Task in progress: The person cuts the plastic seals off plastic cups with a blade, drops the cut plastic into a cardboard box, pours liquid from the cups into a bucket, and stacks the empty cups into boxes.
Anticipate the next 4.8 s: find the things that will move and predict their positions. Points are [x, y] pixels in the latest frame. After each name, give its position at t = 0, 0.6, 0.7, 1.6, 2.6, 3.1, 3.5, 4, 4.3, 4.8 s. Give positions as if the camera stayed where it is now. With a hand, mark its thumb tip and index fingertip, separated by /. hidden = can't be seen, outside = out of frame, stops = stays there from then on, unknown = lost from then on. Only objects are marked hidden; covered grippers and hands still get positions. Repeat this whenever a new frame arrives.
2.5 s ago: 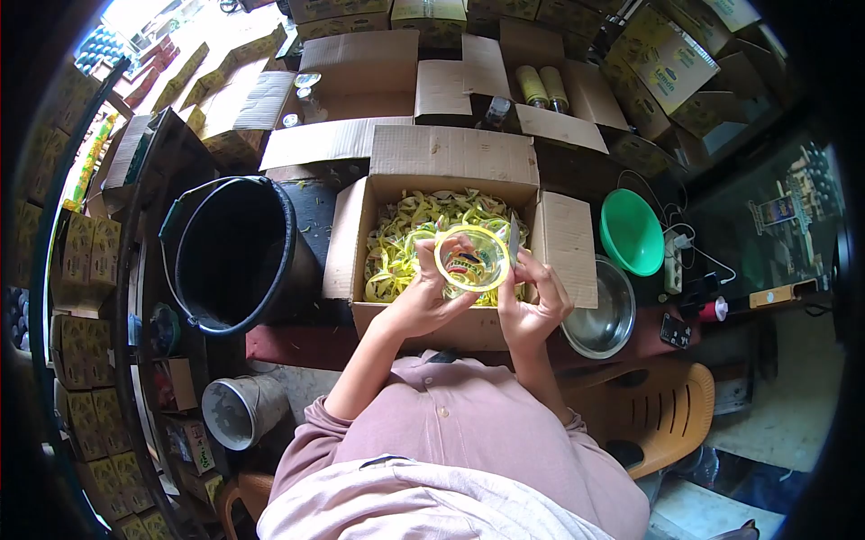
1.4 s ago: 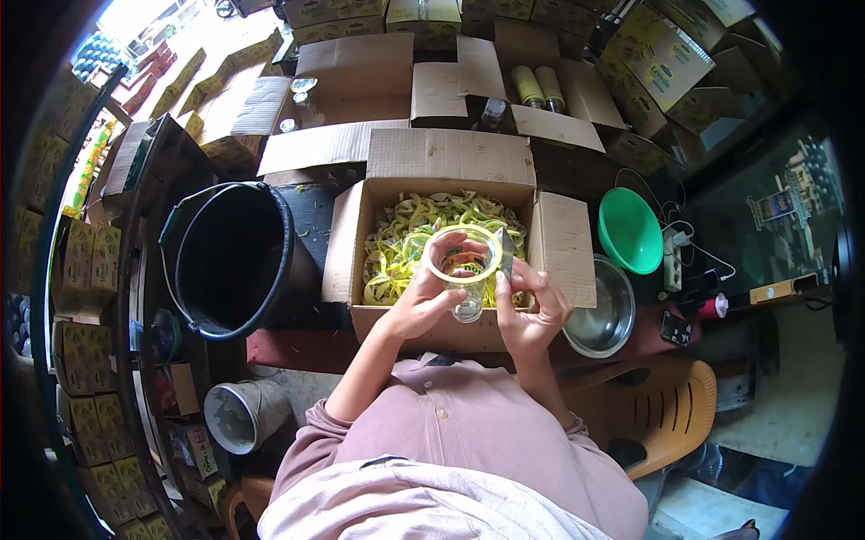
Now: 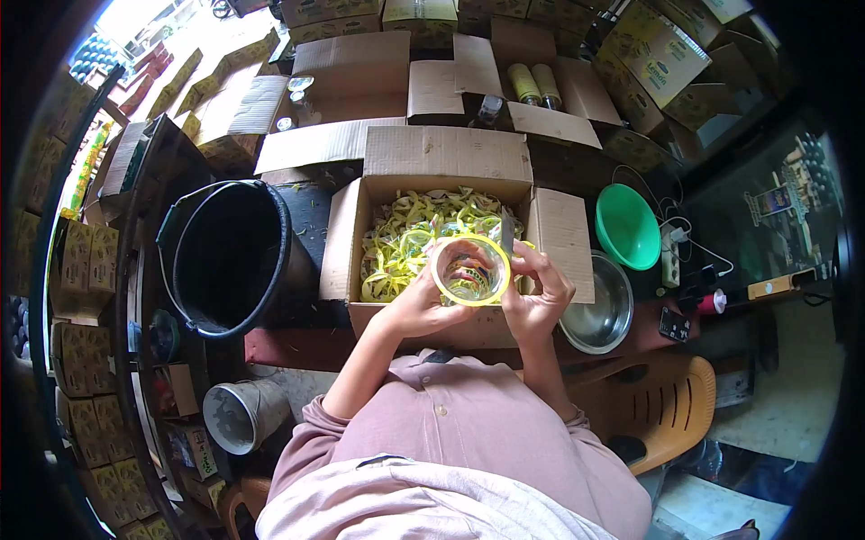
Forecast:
clear plastic cup with yellow rim: [470, 273] [464, 269] [465, 271] [462, 262] [471, 275] [470, 281] [442, 268] [425, 255] [427, 253] [434, 261]
flat metal cutting blade: [507, 236] [507, 248] [505, 244] [507, 256] [513, 249] [517, 247] [490, 259] [522, 254] [523, 238] [488, 259]
left hand: [474, 309]/[473, 247] [477, 304]/[471, 237] [477, 309]/[474, 245] [477, 295]/[465, 233] [476, 315]/[476, 247] [472, 317]/[481, 254] [460, 302]/[453, 239] [445, 285]/[433, 225] [448, 284]/[430, 223] [453, 294]/[442, 228]
right hand: [504, 265]/[513, 242] [504, 273]/[512, 252] [504, 272]/[511, 250] [504, 277]/[511, 259] [509, 275]/[517, 255] [512, 272]/[523, 254] [502, 262]/[507, 229] [542, 249]/[544, 236] [517, 252]/[521, 240] [486, 271]/[493, 261]

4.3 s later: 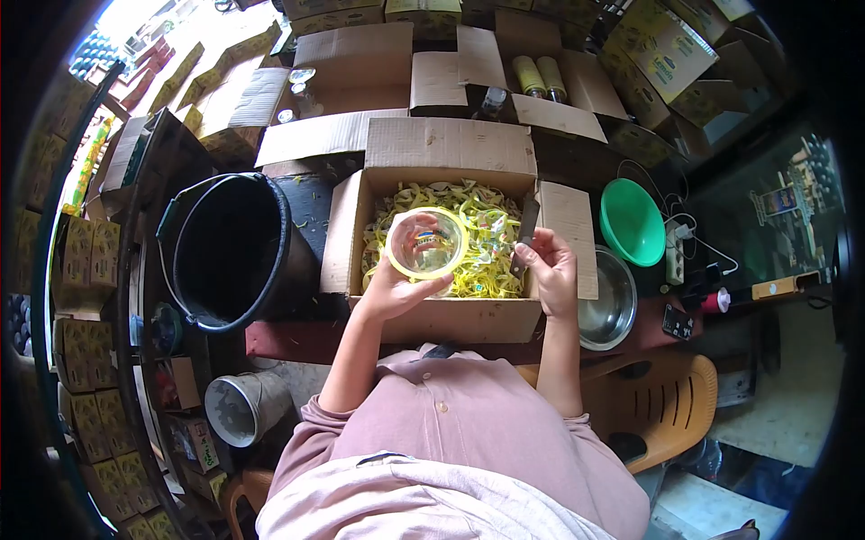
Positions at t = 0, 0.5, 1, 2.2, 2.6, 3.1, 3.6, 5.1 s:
clear plastic cup with yellow rim: [427, 247] [434, 255] [439, 261] [460, 273] [436, 255] [411, 234] [420, 241] [217, 231]
flat metal cutting blade: [526, 232] [490, 253] [485, 254] [490, 238] [509, 247] [601, 312] [574, 304] hidden
left hand: [448, 279]/[431, 216] [454, 289]/[443, 222] [452, 303]/[449, 228] [458, 310]/[472, 250] [443, 288]/[446, 231] [433, 260]/[414, 210] [438, 265]/[421, 215] [217, 260]/[257, 236]
right hand: [520, 247]/[524, 234] [488, 266]/[495, 256] [487, 268]/[489, 254] [493, 261]/[495, 245] [507, 254]/[513, 228] [593, 311]/[607, 309] [570, 312]/[576, 307] [232, 251]/[223, 208]

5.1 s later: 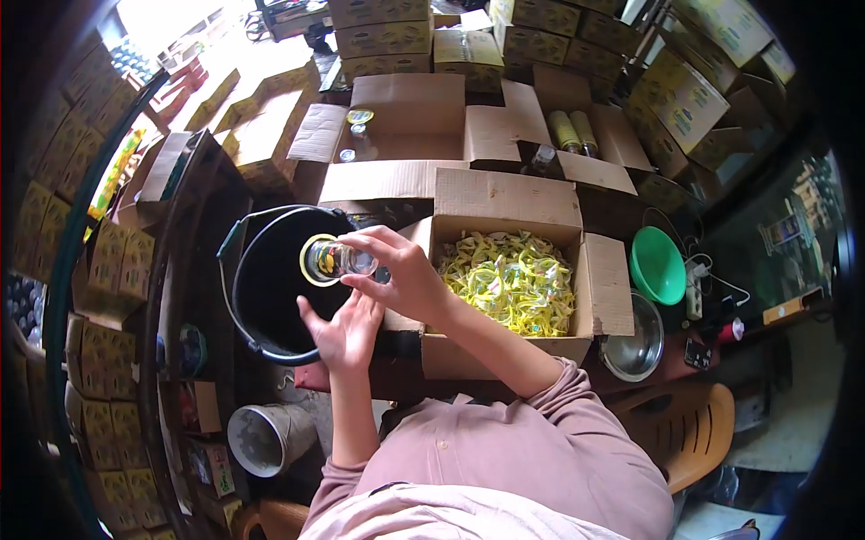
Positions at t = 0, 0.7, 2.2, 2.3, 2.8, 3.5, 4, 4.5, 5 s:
clear plastic cup with yellow rim: [338, 261] [534, 124] [541, 157] stops
flat metal cutting blade: hidden hidden hidden hidden hidden hidden hidden [640, 285] [283, 300]
lemon drink cup with yellow seal: [347, 157] [347, 157] [347, 157] [347, 157] [394, 129] [450, 340] [280, 313] [287, 297] [287, 302]
left hand: [310, 289]/[356, 270] [279, 316]/[255, 316] [285, 307]/[263, 303] [284, 305]/[260, 303] [281, 314]/[260, 308] [429, 318]/[451, 304] [279, 301]/[271, 284] [314, 301]/[281, 278] [315, 311]/[286, 279]
right hand: [350, 282]/[344, 238] [545, 128]/[558, 116] [399, 135]/[403, 113] [368, 154]/[357, 137] [406, 136]/[411, 117] [547, 367]/[556, 366] [609, 344]/[614, 345] [627, 289]/[631, 288] [313, 309]/[285, 301]

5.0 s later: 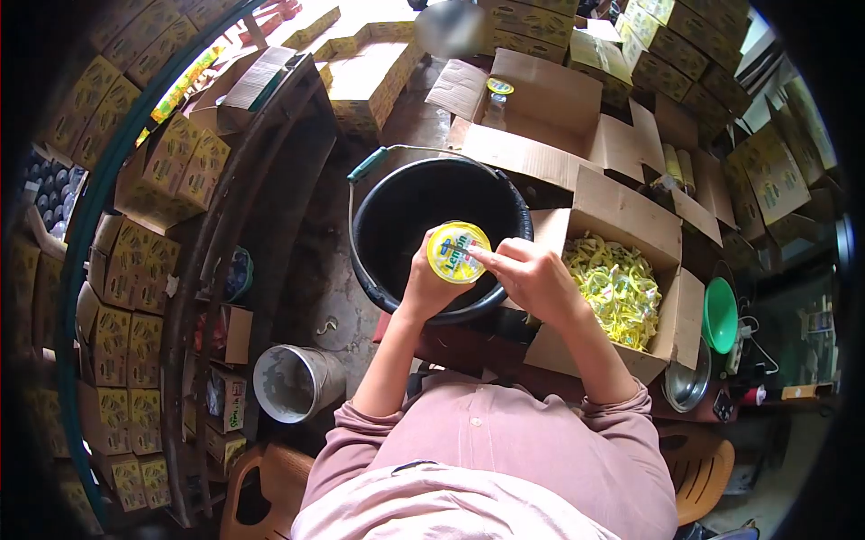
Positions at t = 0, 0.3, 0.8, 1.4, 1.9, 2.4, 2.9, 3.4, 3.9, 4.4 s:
flat metal cutting blade: [466, 251] [462, 247] [449, 238] [477, 249] [502, 207] [451, 227] [452, 229] [453, 236] [462, 246] [543, 278]
lemon drink cup with yellow seal: [457, 254] [451, 248] [451, 245] [452, 245] [447, 238] [444, 236] [447, 238] [450, 240] [452, 243] [451, 248]
left hand: [480, 271]/[459, 228] [477, 267]/[452, 225] [476, 264]/[453, 223] [477, 260]/[451, 222] [464, 259]/[434, 219] [469, 253]/[428, 218] [470, 256]/[432, 220] [468, 258]/[437, 223] [470, 260]/[442, 223] [464, 262]/[451, 225]
right hand: [500, 270]/[474, 253] [495, 265]/[469, 247] [486, 261]/[463, 242] [524, 267]/[494, 251] [526, 233]/[514, 207] [472, 250]/[462, 231] [471, 256]/[462, 236] [473, 254]/[463, 240] [481, 261]/[469, 251] [555, 298]/[552, 277]

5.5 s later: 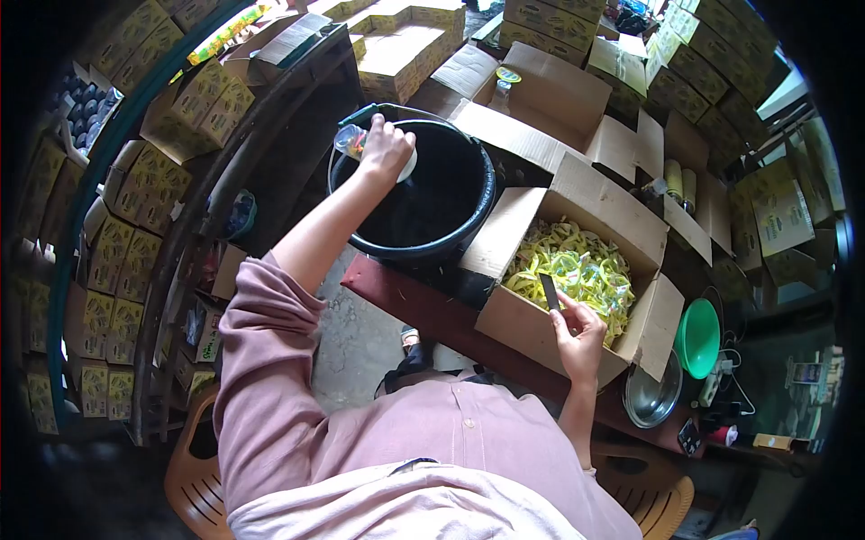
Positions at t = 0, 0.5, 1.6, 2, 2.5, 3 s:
flat metal cutting blade: [550, 293] [562, 299] [639, 330] [662, 358] [678, 355] [678, 332]
lemon drink cup with yellow seal: [374, 150] [386, 194] [392, 228] [389, 228] [399, 229] [451, 179]
left hand: [394, 153]/[402, 142] [404, 211]/[397, 188] [391, 248]/[382, 228] [390, 246]/[375, 227] [399, 248]/[389, 228] [470, 178]/[457, 155]
right hand: [556, 315]/[559, 292] [565, 317]/[571, 297] [632, 347]/[643, 335] [655, 369]/[665, 360] [672, 365]/[682, 357] [672, 344]/[680, 336]

